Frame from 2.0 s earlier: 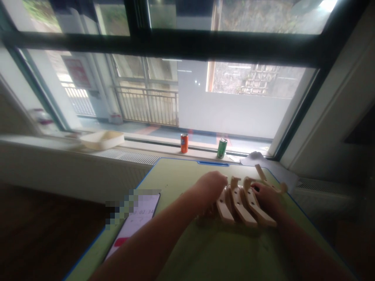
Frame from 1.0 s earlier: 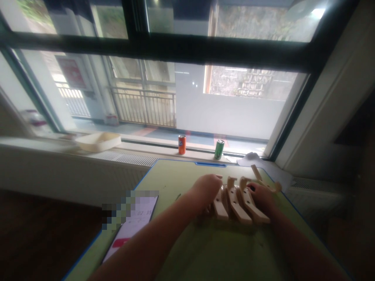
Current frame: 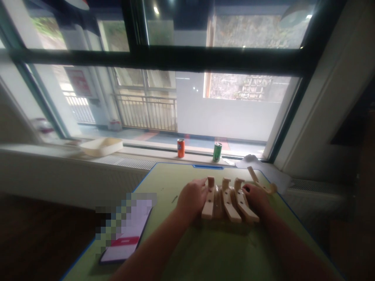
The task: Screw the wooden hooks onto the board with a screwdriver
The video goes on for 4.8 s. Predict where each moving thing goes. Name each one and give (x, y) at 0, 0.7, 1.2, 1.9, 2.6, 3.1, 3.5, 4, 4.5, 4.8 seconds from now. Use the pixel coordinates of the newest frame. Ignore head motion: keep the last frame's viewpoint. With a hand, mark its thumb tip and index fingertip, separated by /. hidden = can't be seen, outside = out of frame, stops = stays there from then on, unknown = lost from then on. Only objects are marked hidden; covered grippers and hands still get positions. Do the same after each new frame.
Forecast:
black-handled screwdriver: (247, 190) (264, 178) (227, 174) (219, 174) (221, 177) hidden hidden hidden hidden hidden
curved wooden hook: (209, 200) (211, 199) (210, 202) (210, 201) (214, 208) stops
left hand: (208, 189)/(209, 187) (205, 195)/(208, 194) (207, 190)/(210, 186) (210, 194)/(212, 193) (211, 196)/(209, 195) (212, 196)/(207, 198) (213, 195)/(208, 197) (207, 196)/(210, 196) (209, 197)/(213, 193) (208, 197)/(213, 193)
right hand: (243, 189)/(242, 191) (260, 179)/(258, 174) (231, 169)/(226, 164) (219, 171)/(216, 166) (217, 181)/(214, 183) (216, 186)/(211, 188) (220, 187)/(218, 190) (217, 189)/(214, 194) (216, 188)/(214, 193) (215, 188)/(211, 192)

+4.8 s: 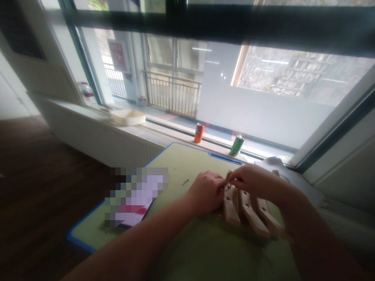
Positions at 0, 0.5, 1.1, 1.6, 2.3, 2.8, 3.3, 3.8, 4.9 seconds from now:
small metal screw: hidden hidden hidden (232, 180) (232, 185) (227, 184) (226, 185) hidden hidden
left hand: (224, 190)/(229, 187) (225, 188)/(228, 187) (227, 194)/(231, 185) (221, 190)/(221, 180) (231, 199)/(231, 175) (230, 195)/(233, 177) (229, 195)/(232, 181) (230, 195)/(231, 182) (231, 187)/(229, 184)
right hand: (234, 182)/(227, 186) (234, 183)/(228, 186) (232, 184)/(229, 189) (238, 179)/(236, 184) (239, 181)/(237, 187) (234, 180)/(230, 184) (230, 182)/(228, 186) (234, 181)/(231, 184) (256, 143)/(252, 138)

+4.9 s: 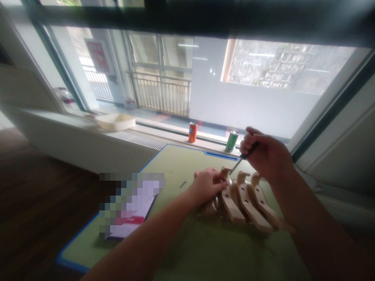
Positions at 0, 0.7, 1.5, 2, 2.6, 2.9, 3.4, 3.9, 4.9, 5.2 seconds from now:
black-handled screwdriver: (243, 157) (238, 166) (234, 170) (232, 170) (231, 170) (231, 170) (230, 171) (230, 169) (229, 171) (234, 163)
right hand: (251, 138)/(246, 134) (246, 136)/(250, 154) (239, 140)/(244, 157) (238, 139)/(243, 154) (234, 142)/(242, 156) (235, 143)/(244, 157) (232, 143)/(243, 157) (230, 144)/(240, 159) (230, 146)/(239, 159) (235, 150)/(227, 153)

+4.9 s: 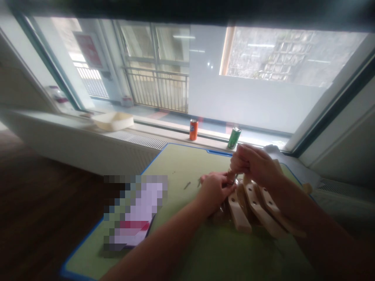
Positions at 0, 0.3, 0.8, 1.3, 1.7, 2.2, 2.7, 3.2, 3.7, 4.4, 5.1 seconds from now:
black-handled screwdriver: (238, 173) (242, 164) (242, 159) (241, 164) (241, 162) (243, 162) (243, 163) (241, 163) (241, 166) (244, 166) (242, 163)
left hand: (237, 186)/(234, 186) (239, 187)/(237, 178) (248, 173)/(241, 168) (248, 178)/(240, 173) (249, 176)/(240, 175) (250, 173)/(240, 171) (248, 173)/(242, 171) (245, 174)/(240, 171) (242, 175)/(241, 173) (243, 176)/(245, 173) (245, 175)/(242, 170)
right hand: (238, 146)/(248, 160) (244, 150)/(235, 153) (243, 155)/(237, 155) (247, 159)/(239, 158) (246, 159)/(237, 157) (246, 153)/(241, 153) (248, 155)/(245, 154) (245, 157)/(242, 152) (247, 160)/(239, 154) (250, 161)/(243, 157) (250, 157)/(242, 154)

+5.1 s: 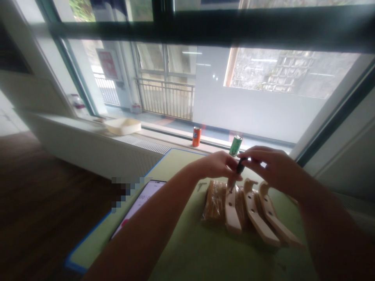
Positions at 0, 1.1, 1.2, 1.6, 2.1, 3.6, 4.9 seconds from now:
right hand: (247, 162)/(239, 160) (241, 164)/(239, 160) (244, 164)/(236, 158) (239, 163)/(242, 164) (244, 166)/(237, 162) (242, 166)/(246, 168) (235, 167)/(241, 167)

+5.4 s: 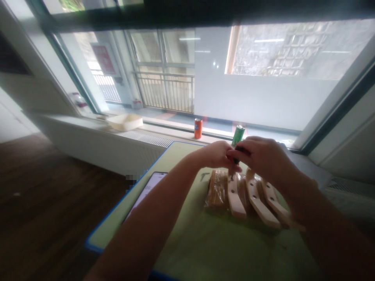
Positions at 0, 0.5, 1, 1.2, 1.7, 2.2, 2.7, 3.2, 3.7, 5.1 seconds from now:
right hand: (232, 153)/(240, 155) (239, 156)/(230, 153) (237, 156)/(237, 152) (243, 155)/(235, 151) (235, 157)/(230, 151) (235, 155)/(241, 159) (239, 157)/(237, 155) (239, 160)/(239, 159) (232, 153)/(235, 154) (232, 154)/(234, 154)

